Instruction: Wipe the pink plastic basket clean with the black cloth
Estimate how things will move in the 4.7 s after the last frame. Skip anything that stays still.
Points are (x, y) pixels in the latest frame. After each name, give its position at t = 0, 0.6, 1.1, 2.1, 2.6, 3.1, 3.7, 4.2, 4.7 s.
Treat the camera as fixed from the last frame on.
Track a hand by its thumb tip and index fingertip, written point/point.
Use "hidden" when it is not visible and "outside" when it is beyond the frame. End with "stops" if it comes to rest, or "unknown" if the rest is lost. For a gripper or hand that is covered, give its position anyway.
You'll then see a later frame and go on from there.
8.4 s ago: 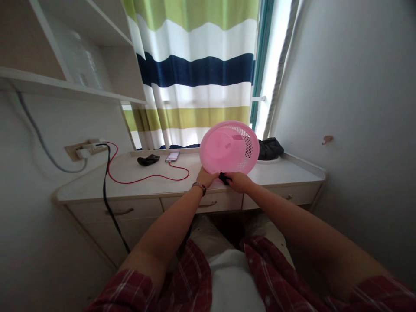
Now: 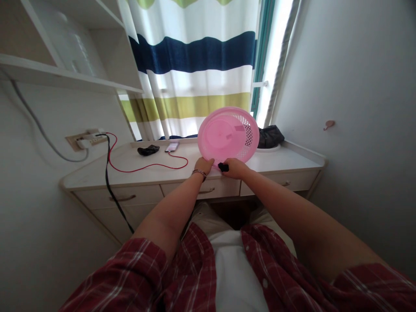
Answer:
left hand: (213, 162)/(211, 160) (213, 166)/(210, 165) (204, 184)/(206, 177) (207, 179)/(204, 174) (213, 161)/(210, 159) unknown

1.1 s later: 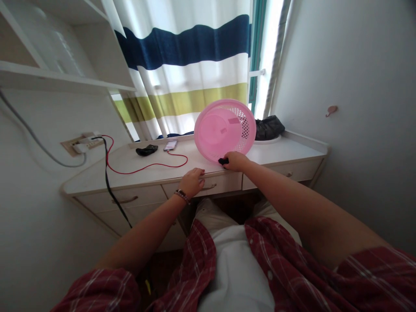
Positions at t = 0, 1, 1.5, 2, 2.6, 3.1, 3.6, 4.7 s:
left hand: (204, 181)/(206, 174) (207, 175)/(204, 170) (212, 157)/(209, 155) unknown

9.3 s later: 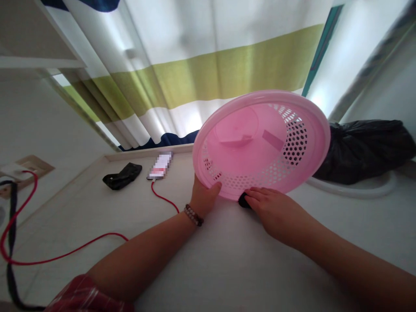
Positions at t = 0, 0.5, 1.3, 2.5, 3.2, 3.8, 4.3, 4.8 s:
pink plastic basket: (260, 145) (254, 143) (250, 145) (256, 143) (262, 147) (252, 152) stops
small black cloth: (244, 201) (233, 200) (235, 200) (237, 202) (236, 201) (239, 201) (248, 202) (247, 202)
left hand: (222, 182)/(207, 161) (221, 182)/(208, 162) (223, 182)/(217, 167) (221, 189)/(225, 180) (227, 186)/(221, 166) stops
right hand: (257, 209)/(241, 200) (250, 212)/(232, 196) (252, 214)/(232, 195) (253, 211)/(232, 196) (252, 212)/(232, 196) (256, 214)/(235, 195) (263, 212)/(243, 198) (260, 211)/(242, 198)

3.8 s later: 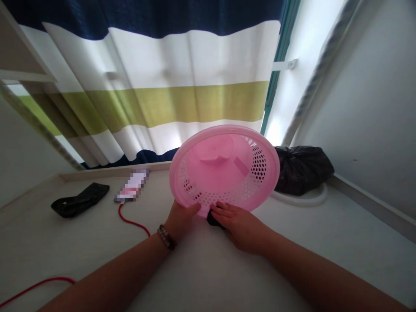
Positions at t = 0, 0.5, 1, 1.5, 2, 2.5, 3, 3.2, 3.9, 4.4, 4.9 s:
small black cloth: (213, 218) (221, 219) stops
right hand: (229, 230)/(210, 213) (234, 228)/(217, 215) (232, 227)/(216, 215) stops

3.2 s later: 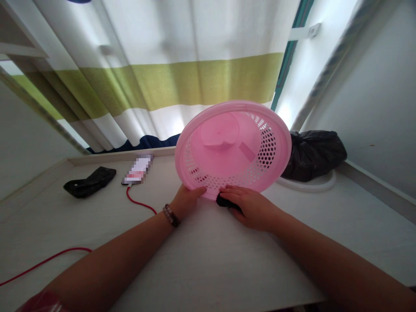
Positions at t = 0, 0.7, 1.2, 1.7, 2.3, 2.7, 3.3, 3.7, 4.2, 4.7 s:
left hand: (208, 187)/(207, 174) (209, 190)/(207, 175) (209, 190)/(207, 175) (209, 189)/(207, 173) (209, 190)/(208, 175) (209, 189)/(205, 172) (208, 189)/(204, 175) (208, 189)/(205, 175) (202, 187)/(193, 169) (202, 187)/(187, 167)

